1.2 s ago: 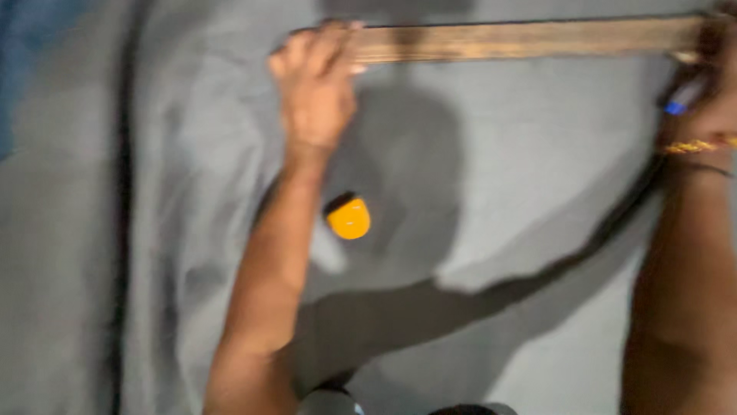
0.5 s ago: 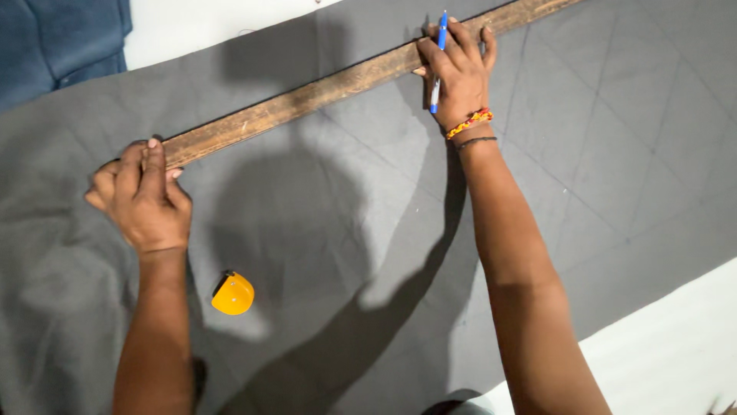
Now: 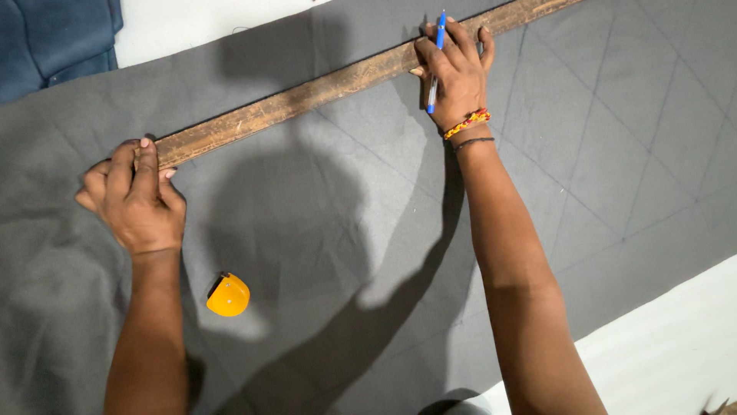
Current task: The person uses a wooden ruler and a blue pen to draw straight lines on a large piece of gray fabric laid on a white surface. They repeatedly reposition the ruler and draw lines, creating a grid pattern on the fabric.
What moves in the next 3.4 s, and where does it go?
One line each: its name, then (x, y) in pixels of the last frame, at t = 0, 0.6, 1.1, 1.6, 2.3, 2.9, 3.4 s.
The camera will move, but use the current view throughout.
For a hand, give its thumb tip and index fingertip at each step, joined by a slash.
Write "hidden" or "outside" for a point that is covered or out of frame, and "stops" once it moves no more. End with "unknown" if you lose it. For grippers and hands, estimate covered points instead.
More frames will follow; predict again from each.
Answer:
long wooden ruler: (380, 68) (361, 76) (346, 81) (355, 78) (375, 69) (475, 154) (553, 265)
blue pen: (436, 62) (390, 136) (225, 180) (296, 155) (395, 281) (388, 295) hidden
left hand: (154, 170)/(151, 145) (181, 166)/(166, 136) (193, 163)/(172, 134) (192, 165)/(172, 135) (202, 163)/(170, 135) (344, 332)/(322, 311) outside
right hand: (415, 63)/(419, 41) (374, 120)/(371, 111) (211, 177)/(205, 165) (274, 147)/(276, 141) (386, 272)/(379, 258) (369, 323)/(363, 299) (493, 326)/(454, 321)

